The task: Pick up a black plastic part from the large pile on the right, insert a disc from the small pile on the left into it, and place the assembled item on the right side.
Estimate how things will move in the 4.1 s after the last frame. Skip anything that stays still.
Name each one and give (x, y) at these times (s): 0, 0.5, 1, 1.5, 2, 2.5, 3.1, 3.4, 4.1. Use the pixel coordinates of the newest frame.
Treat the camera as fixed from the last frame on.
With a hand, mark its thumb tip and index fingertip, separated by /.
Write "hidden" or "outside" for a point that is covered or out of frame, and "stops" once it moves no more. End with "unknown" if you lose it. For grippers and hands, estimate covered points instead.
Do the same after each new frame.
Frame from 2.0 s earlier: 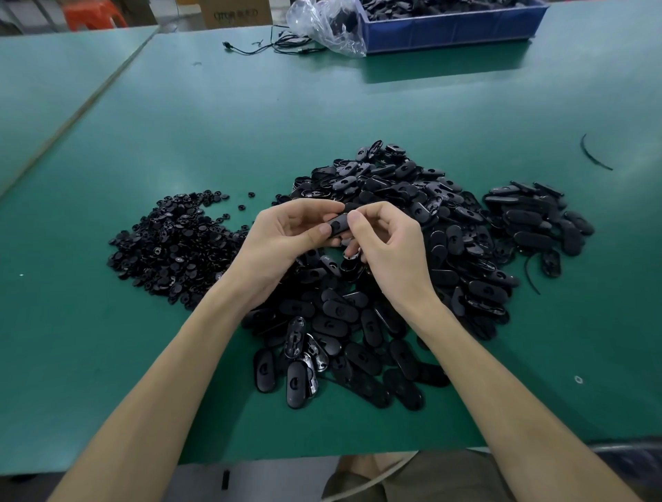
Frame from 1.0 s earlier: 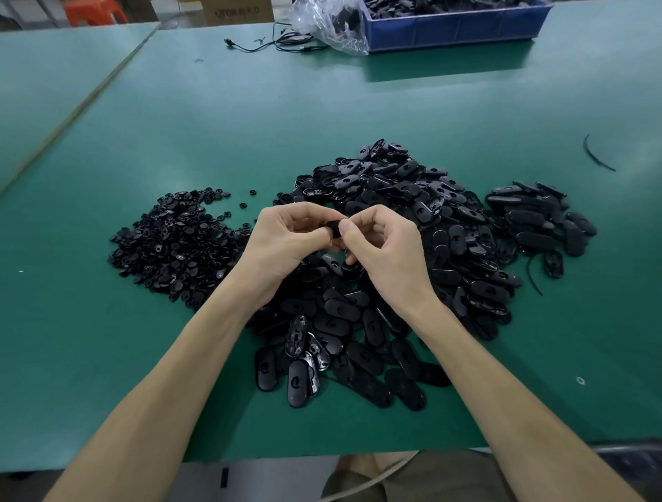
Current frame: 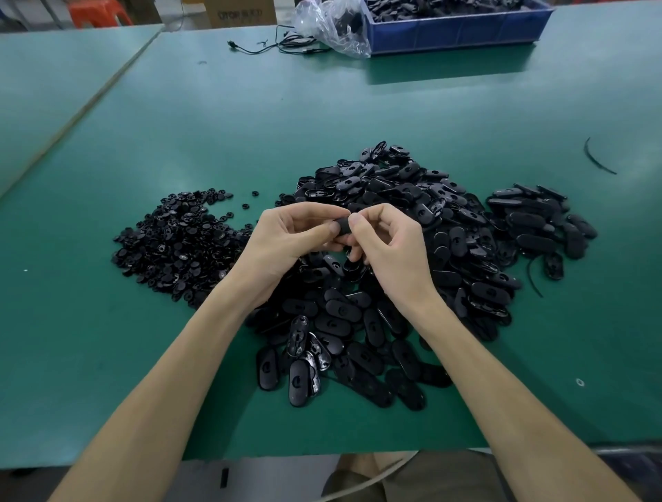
black oval plastic part: (342, 225) (433, 176) (544, 222) (537, 224) stops
black oval plastic part: hidden hidden hidden hidden (340, 243) (338, 237) (347, 221) (348, 218) (343, 222)
small black disc: hidden hidden hidden hidden hidden (257, 204) (327, 220) stops
left hand: (334, 228)/(343, 217) (408, 178)/(414, 172) (522, 219)/(523, 210) (342, 184)/(367, 169) (271, 225)/(268, 218) (265, 205)/(262, 204) (325, 226)/(325, 221) (324, 226)/(332, 219) (328, 232)/(330, 219)
right hand: (354, 216)/(352, 227) (356, 222)/(353, 230) (345, 229)/(346, 224) (323, 251)/(331, 227) (330, 245)/(334, 228) (341, 232)/(335, 232) (354, 222)/(348, 214) (346, 229)/(348, 205) (348, 231)/(341, 210)

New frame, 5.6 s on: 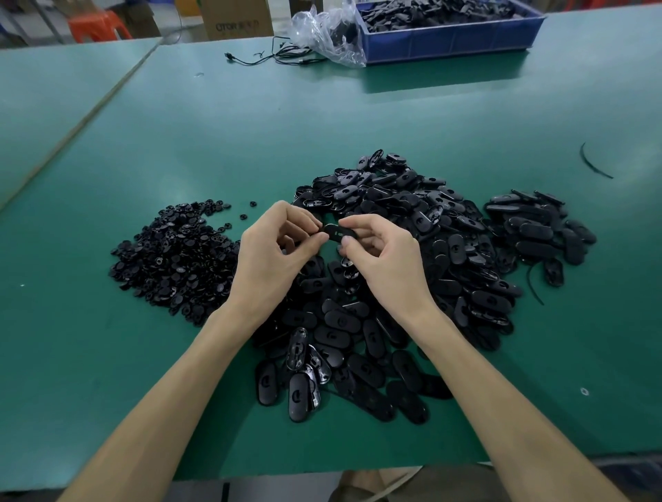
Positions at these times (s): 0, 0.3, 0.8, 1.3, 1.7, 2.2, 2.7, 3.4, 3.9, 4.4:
black oval plastic part: (338, 232) (347, 222) (339, 226) (334, 236) (334, 236) (332, 238) (332, 239) (323, 235) (322, 239) (325, 242)
left hand: (325, 238)/(311, 234) (322, 232)/(311, 225) (336, 242)/(323, 242) (318, 232)/(320, 227) (323, 232)/(322, 228) (327, 237)/(319, 239) (326, 235)/(318, 238) (330, 245)/(323, 221) (329, 248)/(325, 236) (326, 248)/(324, 240)
right hand: (346, 240)/(341, 223) (349, 235)/(355, 229) (348, 237)/(349, 228) (343, 242)/(342, 230) (340, 242)/(341, 230) (336, 244)/(339, 233) stops

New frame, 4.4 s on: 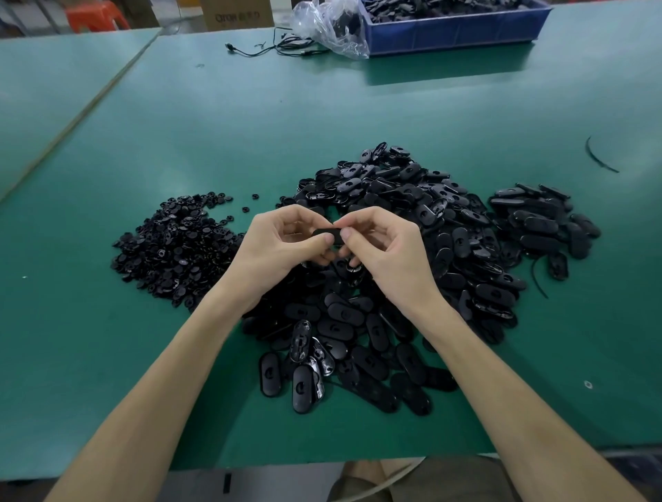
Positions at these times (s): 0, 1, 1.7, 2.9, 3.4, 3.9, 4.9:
black oval plastic part: (328, 235) (329, 237) (327, 200) hidden hidden hidden hidden
left hand: (329, 241)/(327, 233) (327, 244)/(330, 234) (323, 207)/(325, 198) (373, 170)/(389, 164) (264, 227)/(264, 223) (261, 224)/(259, 226) (302, 223)/(299, 216)
right hand: (347, 233)/(339, 227) (339, 240)/(345, 234) (347, 237)/(346, 216) (338, 252)/(337, 230) (320, 255)/(313, 234) (321, 258)/(307, 229) (348, 233)/(344, 218)

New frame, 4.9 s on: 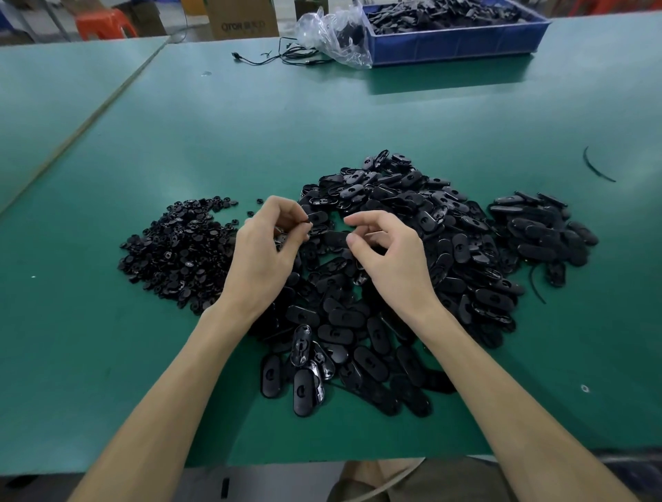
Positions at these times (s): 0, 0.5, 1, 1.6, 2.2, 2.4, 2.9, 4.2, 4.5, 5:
small black disc: (309, 221) (320, 226) (321, 232) hidden hidden hidden hidden hidden hidden hidden
left hand: (307, 227)/(304, 220) (319, 235)/(317, 221) (329, 241)/(317, 227) (324, 234)/(330, 226) (329, 242)/(332, 231) (329, 243)/(332, 232) (328, 243)/(331, 231) (328, 239)/(322, 216) stops
right hand: (351, 238)/(347, 222) (352, 234)/(352, 221) (352, 235)/(351, 223) (348, 239)/(344, 228) (340, 241)/(342, 235) (340, 243)/(340, 237) (337, 245)/(341, 243) (345, 242)/(347, 247) (343, 242)/(344, 247) (345, 240)/(350, 244)

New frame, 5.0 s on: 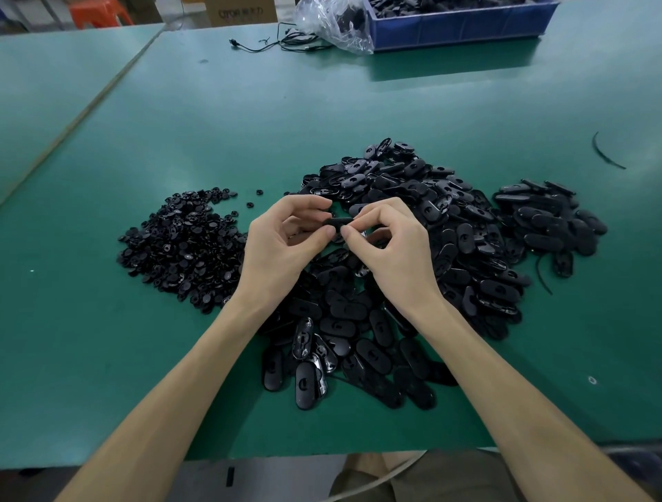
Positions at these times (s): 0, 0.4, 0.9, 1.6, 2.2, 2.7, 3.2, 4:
black oval plastic part: (338, 223) (342, 220) (338, 224) (339, 231) (333, 236) (337, 229) (336, 233) (410, 188)
left hand: (332, 233)/(327, 208) (330, 229)/(327, 204) (330, 233)/(334, 218) (332, 232)/(338, 225) (327, 238)/(332, 231) (332, 236)/(338, 225) (333, 232)/(332, 219) (387, 192)/(392, 185)
right hand: (346, 231)/(351, 235) (344, 226)/(360, 220) (344, 225)/(346, 216) (345, 225)/(343, 219) (338, 233)/(338, 229) (345, 227)/(345, 223) (339, 229)/(341, 217) (344, 237)/(345, 235)

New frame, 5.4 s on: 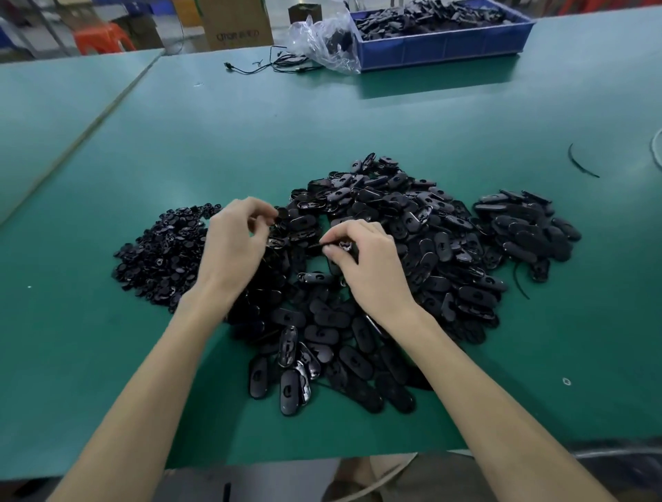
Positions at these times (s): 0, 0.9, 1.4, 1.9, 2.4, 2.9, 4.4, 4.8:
black oval plastic part: (333, 246) (326, 243) (324, 241) (326, 233) (325, 232) (324, 231) (319, 239) (318, 236)
small black disc: hidden hidden (282, 222) (300, 224) (311, 232) hidden hidden hidden
left hand: (260, 221)/(277, 217) (262, 238)/(258, 241) (279, 222)/(275, 222) (296, 225)/(297, 225) (309, 238)/(310, 228) (311, 236)/(311, 227) (303, 234)/(312, 223) (306, 233)/(314, 221)
right hand: (329, 249)/(325, 244) (336, 234)/(329, 231) (334, 235)/(329, 229) (341, 223)/(335, 236) (341, 226)/(335, 237) (337, 229)/(332, 240) (330, 237)/(324, 245) (330, 237)/(326, 245)

